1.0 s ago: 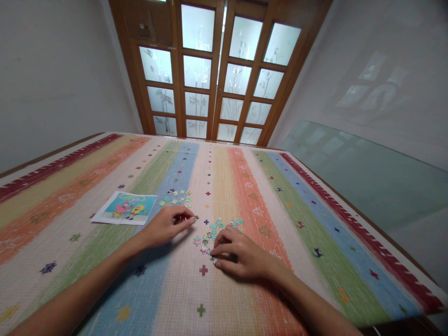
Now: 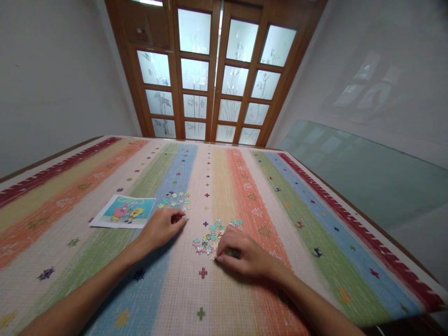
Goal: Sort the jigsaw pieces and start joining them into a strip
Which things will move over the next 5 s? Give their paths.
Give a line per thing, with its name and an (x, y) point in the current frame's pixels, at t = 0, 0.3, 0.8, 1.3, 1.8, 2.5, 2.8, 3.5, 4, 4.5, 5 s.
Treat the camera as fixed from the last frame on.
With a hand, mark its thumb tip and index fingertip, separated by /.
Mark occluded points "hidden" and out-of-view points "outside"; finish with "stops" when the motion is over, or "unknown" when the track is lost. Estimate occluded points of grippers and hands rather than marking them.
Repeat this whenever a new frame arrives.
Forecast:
dark patterned jigsaw piece: hidden hidden (215, 255) (216, 247) (215, 249) (164, 227) stops
left hand: (186, 219)/(186, 222) (185, 218)/(186, 224) (157, 228)/(148, 225) (193, 233)/(188, 236) (215, 254)/(213, 257) (163, 225)/(164, 229) (167, 222)/(166, 224) (213, 262)/(217, 261) (216, 254)/(216, 258) (226, 284)/(238, 270) (223, 271)/(231, 269)
right hand: (219, 258)/(219, 264) (219, 258)/(219, 262) (220, 255)/(219, 260) (221, 248)/(220, 251) (218, 248)/(220, 251) (227, 235)/(227, 239) (229, 233)/(229, 237) (244, 264)/(237, 256) (241, 262)/(233, 257) (240, 263)/(234, 258) (238, 243)/(234, 246)

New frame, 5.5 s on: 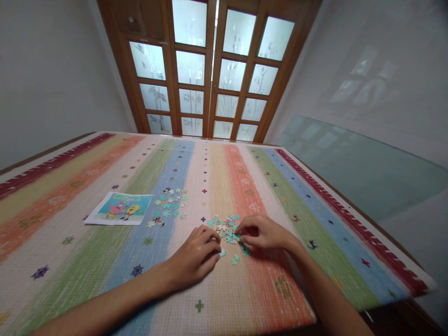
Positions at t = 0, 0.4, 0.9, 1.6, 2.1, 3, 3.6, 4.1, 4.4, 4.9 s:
turquoise jigsaw piece: hidden hidden (213, 240) (172, 224) stops
turquoise jigsaw piece: hidden hidden hidden hidden hidden hidden (204, 224) (181, 224) stops
left hand: (218, 255)/(221, 257) (219, 255)/(224, 257) (209, 241)/(211, 245) (168, 224)/(171, 222) (209, 242)/(210, 239) (215, 242)/(222, 236) (201, 220)/(201, 226) (180, 219)/(179, 225) (180, 219)/(181, 220) (195, 220)/(198, 223)
right hand: (245, 240)/(235, 239) (241, 238)/(237, 238) (240, 234)/(236, 236) (238, 233)/(236, 234) (228, 244)/(227, 246) (234, 225)/(230, 227) (236, 243)/(236, 248) (234, 243)/(236, 246) (236, 243)/(235, 244) (238, 245)/(235, 247)

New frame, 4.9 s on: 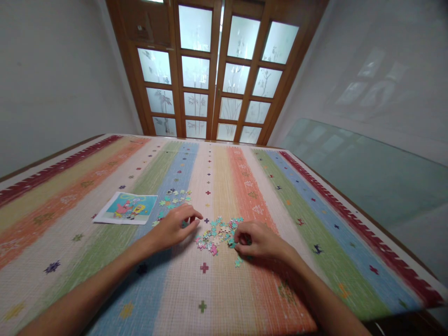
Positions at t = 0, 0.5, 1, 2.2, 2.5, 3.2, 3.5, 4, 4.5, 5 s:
teal jigsaw piece: (234, 245) (229, 254) (188, 240) (158, 238) (151, 237) stops
left hand: (198, 221)/(202, 224) (223, 257)/(230, 258) (185, 235)/(187, 239) (177, 234)/(176, 238) (206, 243)/(209, 243) (226, 248)/(229, 248) (223, 241)/(227, 244) (222, 237)/(225, 242) (222, 233)/(227, 235) (224, 235)/(226, 228)
right hand: (241, 247)/(238, 249) (231, 256)/(233, 256) (232, 242)/(233, 246) (243, 235)/(243, 237) (250, 234)/(246, 235) (246, 233)/(241, 233) (249, 233)/(240, 231) (243, 229)/(233, 229) (246, 229)/(238, 231) (248, 233)/(239, 235)

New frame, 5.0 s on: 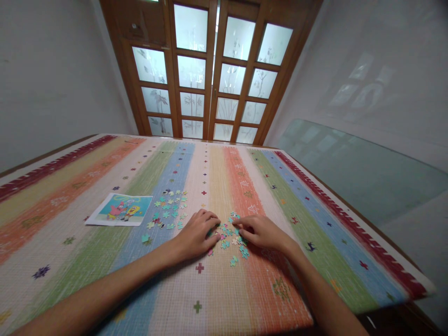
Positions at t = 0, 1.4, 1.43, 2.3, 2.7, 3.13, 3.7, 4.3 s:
left hand: (220, 235)/(222, 228) (196, 239)/(199, 241) (196, 239)/(200, 240) (199, 236)/(202, 238) (196, 232)/(197, 236) (186, 236)/(187, 242) (189, 239)/(189, 245) (200, 256)/(208, 259)
right hand: (244, 232)/(235, 234) (227, 246)/(214, 244) (227, 247)/(214, 245) (220, 248)/(213, 247) (219, 247)/(215, 246) (220, 247)/(217, 249) (232, 236)/(228, 240) (248, 245)/(244, 244)

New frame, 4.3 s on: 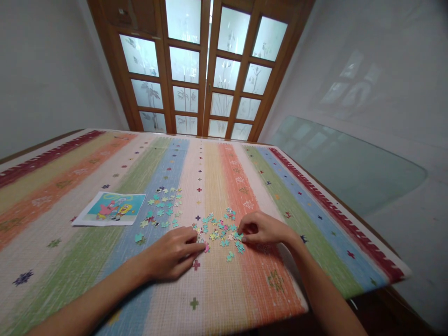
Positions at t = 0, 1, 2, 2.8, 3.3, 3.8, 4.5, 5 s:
light teal jigsaw piece: (240, 237) (213, 251) (155, 235) stops
turquoise jigsaw piece: hidden hidden hidden (230, 238) (208, 254) (164, 232) stops
left hand: (196, 254)/(204, 256) (209, 249)/(211, 256) (150, 229)/(143, 234) (187, 231)/(183, 236) (201, 255)/(203, 262) (162, 231)/(158, 239) (163, 234)/(157, 238) (163, 235)/(155, 238)
right hand: (243, 240)/(239, 239) (215, 257)/(218, 254) (239, 237)/(236, 236) (231, 241)/(234, 239) (213, 262)/(211, 259) (225, 234)/(223, 237) (237, 218)/(236, 222) (246, 210)/(242, 212)

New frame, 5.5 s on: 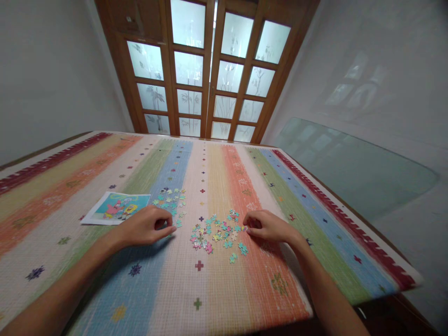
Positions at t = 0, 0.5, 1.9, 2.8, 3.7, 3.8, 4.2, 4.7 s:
left hand: (175, 229)/(166, 235) (206, 248)/(206, 247) (177, 234)/(173, 237) (195, 238)/(198, 235) (195, 240)/(201, 235) (195, 241)/(202, 235) stops
right hand: (249, 231)/(247, 231) (239, 238)/(241, 237) (238, 216)/(231, 214) (237, 221)/(235, 221) (240, 221)/(232, 221) (240, 224)/(231, 226) (239, 229)/(234, 231) (237, 236)/(232, 233)

